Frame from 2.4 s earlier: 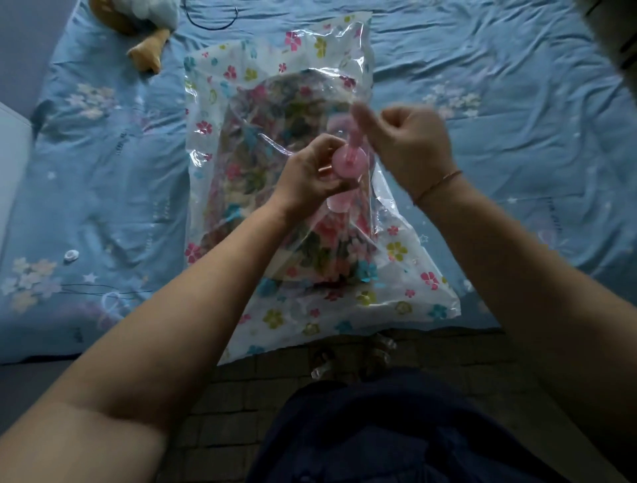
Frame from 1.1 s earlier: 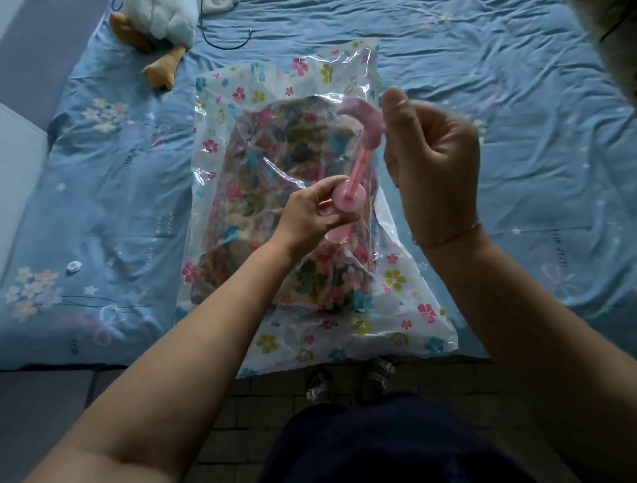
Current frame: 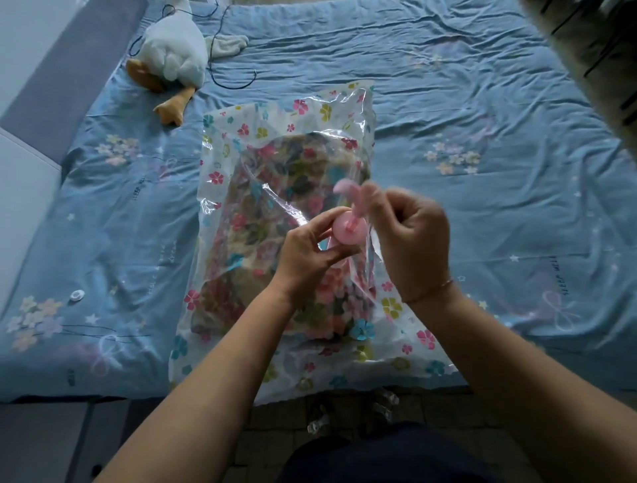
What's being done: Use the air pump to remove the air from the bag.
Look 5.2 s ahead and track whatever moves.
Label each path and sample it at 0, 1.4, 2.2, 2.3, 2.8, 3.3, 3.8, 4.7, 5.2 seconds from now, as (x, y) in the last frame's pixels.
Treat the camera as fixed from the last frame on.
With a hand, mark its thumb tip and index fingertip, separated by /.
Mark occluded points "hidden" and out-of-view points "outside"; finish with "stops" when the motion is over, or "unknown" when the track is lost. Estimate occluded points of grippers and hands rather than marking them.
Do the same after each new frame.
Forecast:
pink hand air pump: (348, 229) (341, 229) (310, 210) stops
flower-print vacuum bag with blanket inside: (285, 239) (285, 239) (285, 239) (285, 239) (285, 239) (288, 245) (288, 271) stops
left hand: (355, 249)/(341, 211) (351, 240)/(344, 212) (319, 214)/(302, 215) (321, 222)/(303, 227) (302, 253)/(281, 253) (293, 374)/(301, 388) (297, 405)/(302, 400) (355, 392)/(349, 372) (359, 394)/(352, 379)
right hand: (369, 180)/(369, 225) (359, 213)/(366, 225) (369, 249)/(367, 259) (368, 253)/(366, 263) (369, 318)/(368, 328) (355, 381)/(357, 390) (362, 392)/(356, 389) (359, 386)/(365, 388) (360, 393)/(362, 386)

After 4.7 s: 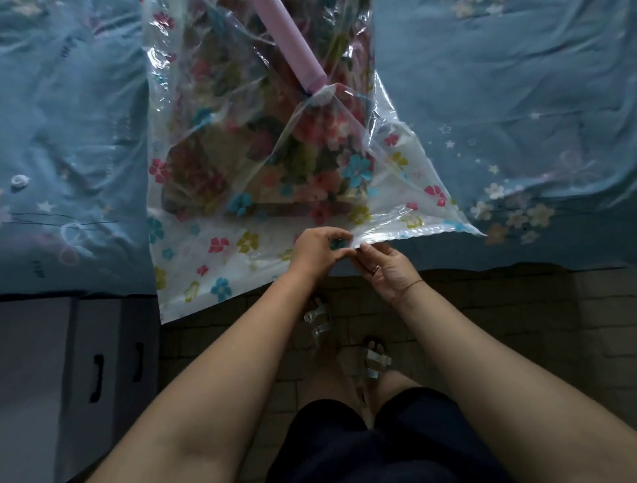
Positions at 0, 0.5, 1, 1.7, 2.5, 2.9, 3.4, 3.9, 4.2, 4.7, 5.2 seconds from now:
left hand: (354, 252)/(347, 235) (358, 254)/(350, 242) (358, 256)/(354, 247) (366, 238)/(361, 240) (366, 232)/(364, 234) (370, 252)/(367, 255) (369, 257)/(365, 261) (371, 257)/(367, 260) (373, 255)/(369, 260) (458, 242)/(447, 242) (487, 234)/(482, 244)
right hand: (359, 244)/(366, 244) (360, 251)/(362, 246) (375, 243)/(377, 240) (370, 240)/(372, 239) (384, 231)/(385, 235) (444, 236)/(449, 239) (454, 234)/(460, 239) (443, 235)/(454, 237) (465, 231)/(461, 238) (493, 224)/(483, 227) (483, 245)/(484, 247)

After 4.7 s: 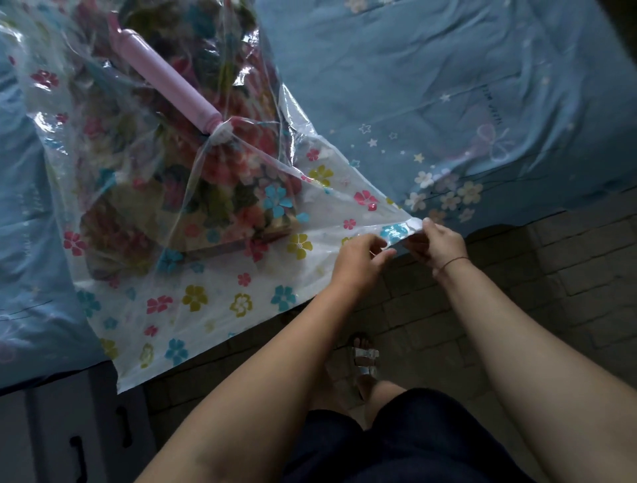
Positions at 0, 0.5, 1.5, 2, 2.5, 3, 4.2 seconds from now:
left hand: (390, 247)/(382, 247) (416, 232)/(414, 242) (374, 254)/(372, 261) (370, 257)/(370, 264) (373, 257)/(373, 263) (363, 259)/(363, 268) (249, 304)/(250, 313)
right hand: (421, 220)/(413, 225) (415, 244)/(415, 246) (417, 240)/(418, 245) (417, 241)/(418, 247) (374, 257)/(376, 261) (374, 254)/(374, 262) (384, 242)/(389, 246)

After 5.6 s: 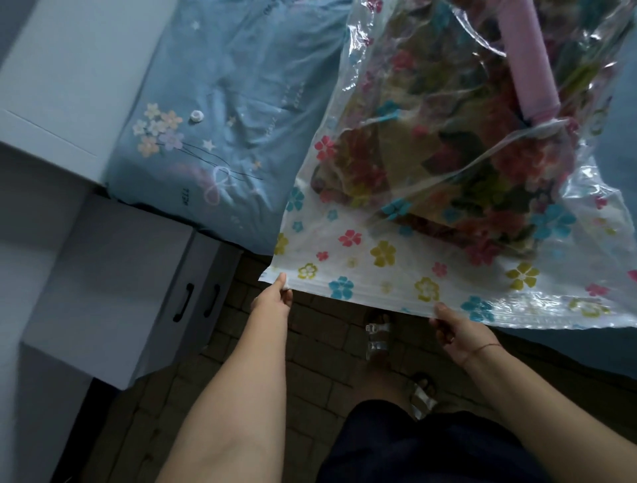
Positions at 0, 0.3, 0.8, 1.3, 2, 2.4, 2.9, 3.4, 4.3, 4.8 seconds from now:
pink hand air pump: (529, 58) (529, 58) (529, 58) (531, 56) (600, 29) outside outside outside outside outside
flower-print vacuum bag with blanket inside: (463, 144) (462, 143) (464, 104) stops
left hand: (288, 273)/(285, 283) (276, 270)/(274, 278) (274, 226)/(275, 249) (544, 41)/(518, 60) outside outside outside outside outside outside
right hand: (433, 306)/(438, 309) (437, 306)/(442, 308) (447, 299)/(433, 315) (630, 44)/(624, 43) outside outside unknown

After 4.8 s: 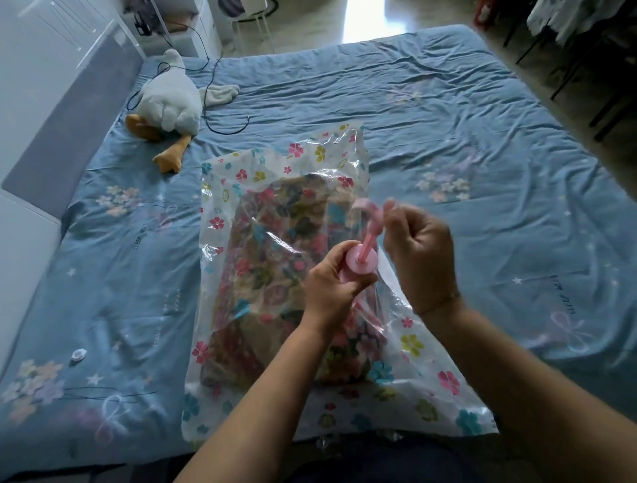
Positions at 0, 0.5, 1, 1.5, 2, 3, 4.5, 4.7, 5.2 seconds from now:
right hand: (387, 200)/(375, 240) (368, 217)/(375, 258) (406, 157)/(405, 216) (385, 204)/(374, 246) (365, 220)/(367, 257) (379, 206)/(374, 247) (378, 200)/(373, 242) (381, 188)/(379, 234) (408, 150)/(397, 202)

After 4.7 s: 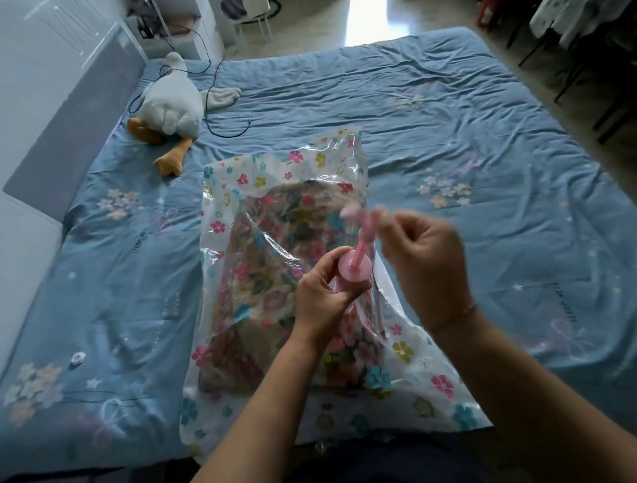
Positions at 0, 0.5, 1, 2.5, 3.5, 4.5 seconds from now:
right hand: (375, 203)/(373, 248) (400, 169)/(391, 217) (352, 228)/(371, 270) (396, 197)/(377, 240) (364, 214)/(385, 261) (407, 193)/(386, 240)

